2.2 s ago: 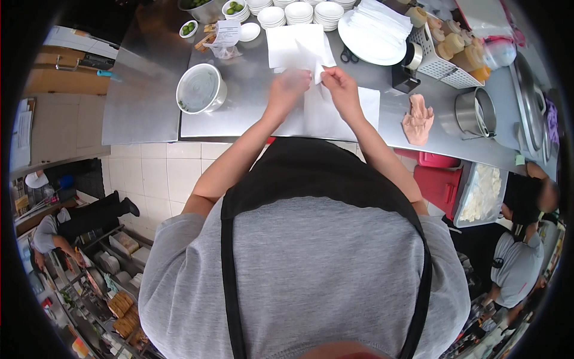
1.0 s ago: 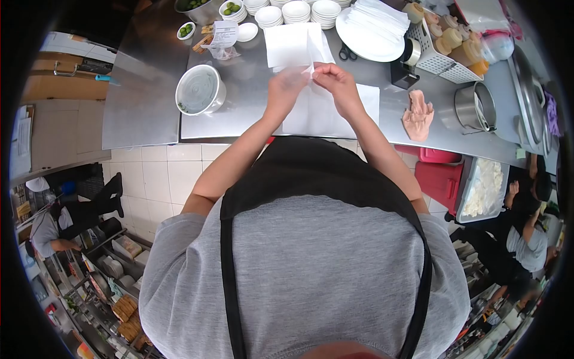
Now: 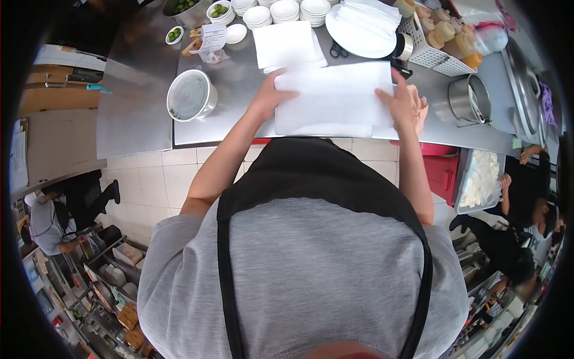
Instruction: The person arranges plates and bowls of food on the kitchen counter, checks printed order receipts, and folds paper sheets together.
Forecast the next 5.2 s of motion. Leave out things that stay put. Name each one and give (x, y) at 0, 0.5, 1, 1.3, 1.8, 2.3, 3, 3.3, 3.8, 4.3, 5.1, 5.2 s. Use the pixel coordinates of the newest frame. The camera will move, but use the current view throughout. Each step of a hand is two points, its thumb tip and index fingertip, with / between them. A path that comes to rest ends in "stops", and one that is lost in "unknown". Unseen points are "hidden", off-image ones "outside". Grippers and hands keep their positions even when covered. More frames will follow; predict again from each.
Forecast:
white paper sheet: (335, 94) (325, 106) (318, 107) (318, 107) (318, 107) (318, 107) hidden hidden hidden hidden hidden hidden
white paper sheet: (284, 44) (284, 44) (284, 44) (278, 40) (316, 31) (339, 88) (327, 108) (320, 107) stops
white paper sheet: hidden hidden hidden hidden (287, 45) (287, 45) (287, 45) (287, 45) (281, 41) (331, 47) (313, 99) (314, 92)
left hand: (298, 91)/(291, 70) (284, 94)/(275, 75) (267, 91)/(254, 73) (255, 96)/(245, 85) (275, 62)/(242, 46) (293, 83)/(290, 68) (282, 103)/(275, 87) (271, 99)/(259, 81) (261, 93)/(252, 83) (284, 56)/(267, 43) (291, 97)/(286, 88) (313, 96)/(307, 83)
right hand: (376, 90)/(389, 69) (362, 106)/(378, 87) (298, 59)/(298, 53) (279, 51)/(279, 48) (341, 13)/(322, 8) (377, 84)/(379, 74) (364, 100)/(376, 85) (325, 62)/(327, 50) (283, 41)/(284, 43) (380, 36)/(359, 32) (352, 95)/(356, 92) (356, 90)/(348, 90)

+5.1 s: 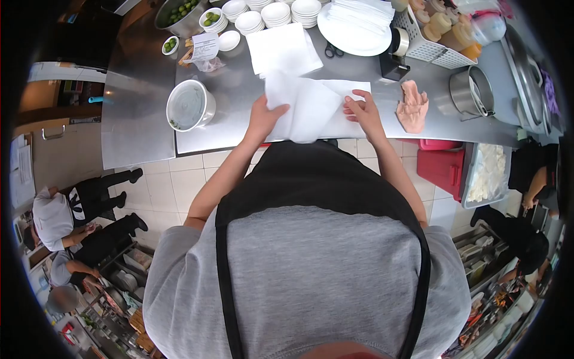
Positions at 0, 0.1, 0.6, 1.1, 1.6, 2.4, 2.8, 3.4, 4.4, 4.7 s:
white paper sheet: (303, 106) (300, 101) (306, 78) (323, 111) (320, 110) (303, 109) (303, 109) (303, 109) hidden hidden
white paper sheet: (279, 48) (279, 48) (279, 48) (279, 48) (279, 48) (275, 48) (281, 41) (334, 87) (322, 110) (323, 110)
left hand: (286, 103)/(281, 93) (306, 101)/(300, 88) (290, 65)/(286, 48) (278, 109)/(271, 97) (280, 109)/(271, 96) (258, 104)/(252, 95) (261, 89)/(245, 75) (286, 82)/(281, 65) (283, 102)/(278, 90) (283, 101)/(274, 88)
right hand: (348, 96)/(352, 92) (351, 91)/(344, 91) (347, 86)/(341, 77) (362, 104)/(374, 87) (364, 103)/(374, 86) (268, 60)/(267, 54) (294, 26)/(293, 26) (395, 67)/(372, 66) (363, 105)/(373, 89) (366, 106)/(375, 91)

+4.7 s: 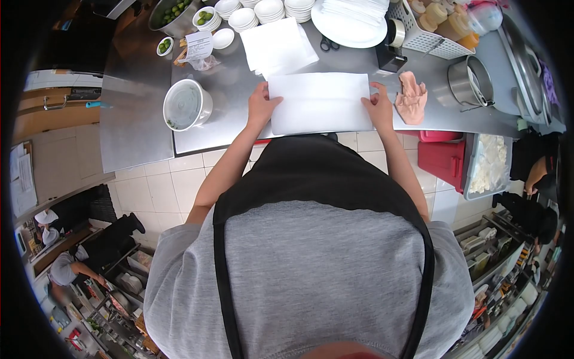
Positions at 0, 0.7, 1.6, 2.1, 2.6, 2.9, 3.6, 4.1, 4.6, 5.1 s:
white paper sheet: (273, 44) (273, 44) (282, 43) (286, 53) (311, 102) (316, 104) (318, 103) (313, 106) stops
white paper sheet: hidden hidden (272, 44) (272, 44) (272, 44) (272, 44) (272, 44) (272, 44) (271, 45) (328, 54)
left hand: (280, 96)/(270, 83) (260, 101)/(249, 88) (276, 44)/(277, 38) (281, 52)/(287, 48) (248, 85)/(251, 86) (265, 80)/(262, 77) (275, 97)/(265, 82) (270, 98)/(266, 89) (274, 96)/(271, 87) (279, 57)/(278, 48)
right hand: (364, 99)/(372, 83) (266, 59)/(265, 54) (290, 44)/(292, 40) (299, 50)/(298, 37) (361, 84)/(366, 67) (359, 86)/(366, 72) (357, 84)/(367, 72) (267, 58)/(266, 51) (274, 35)/(274, 35) (376, 33)/(353, 26)

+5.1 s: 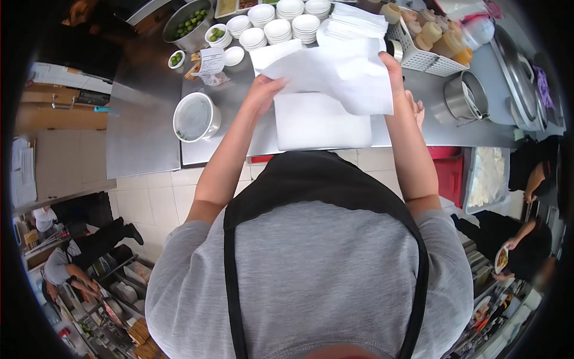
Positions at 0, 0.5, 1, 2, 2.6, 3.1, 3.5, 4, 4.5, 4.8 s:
white paper sheet: (332, 74) (326, 118) (321, 120) stops
printed order receipt: (212, 60) (212, 60) (212, 60) (212, 60) (212, 60) (212, 60) (213, 65) (221, 65) stops
left hand: (287, 76)/(286, 67) (289, 113)/(286, 107) (285, 113)/(279, 106) (316, 121)/(306, 94) (313, 124)/(308, 100) (239, 78)/(215, 60) (198, 69)/(200, 67) (204, 68)/(207, 67) stops
right hand: (375, 54)/(355, 48) (372, 104)/(364, 103) (361, 109)/(370, 96) (345, 109)/(357, 89) (324, 114)/(331, 93) unknown

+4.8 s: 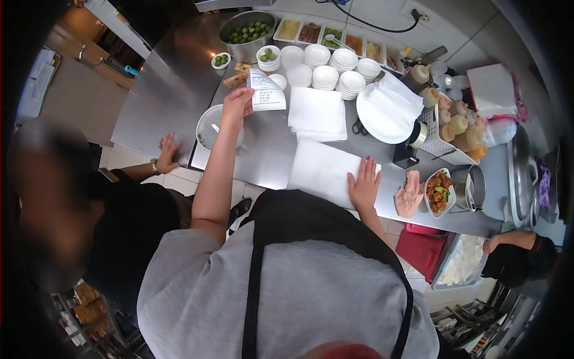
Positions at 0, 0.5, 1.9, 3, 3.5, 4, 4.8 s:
printed order receipt: (266, 92) (268, 93) (257, 83) stops
left hand: (252, 86)/(255, 87) (253, 89)/(256, 91) (232, 60)/(232, 56) (390, 173)/(391, 171) unknown
right hand: (350, 173)/(366, 157) (351, 173)/(366, 157) (351, 173)/(367, 159) (439, 208)/(439, 206) (442, 213)/(443, 208) (436, 218)/(434, 212) (438, 216)/(435, 210)

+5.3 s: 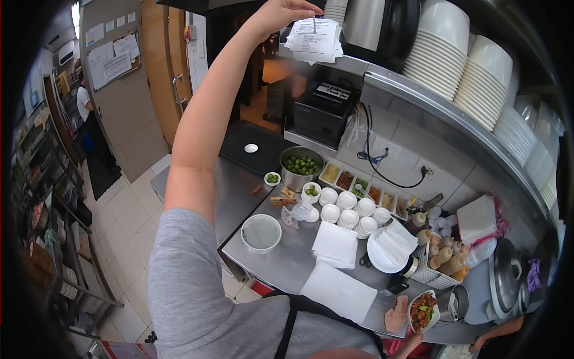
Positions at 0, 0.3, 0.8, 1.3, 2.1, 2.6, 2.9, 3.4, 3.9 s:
square white bowl of stir-fried food: (423, 311) (422, 311) (421, 311) (415, 304) (384, 285) (381, 292) (382, 291) (383, 291) (372, 284)
peach-colored cloth: (396, 314) (396, 314) (396, 314) (396, 314) (396, 314) (395, 318) (410, 311) (422, 313) (391, 307)
left hand: (316, 13)/(322, 13) (318, 16)/(323, 15) (320, 14)/(325, 14) (309, 24)/(300, 18) (386, 250)/(384, 252) (375, 274)/(378, 274) (371, 277)/(375, 275) (370, 278)/(375, 275) (355, 274)/(359, 271)
right hand: (421, 326)/(418, 322) (419, 325)/(417, 322) (419, 326)/(417, 323) (420, 319)/(418, 316) (401, 301)/(399, 292) (406, 297)/(408, 296) (417, 301)/(420, 297) (421, 313)/(418, 311) (387, 314)/(392, 306)

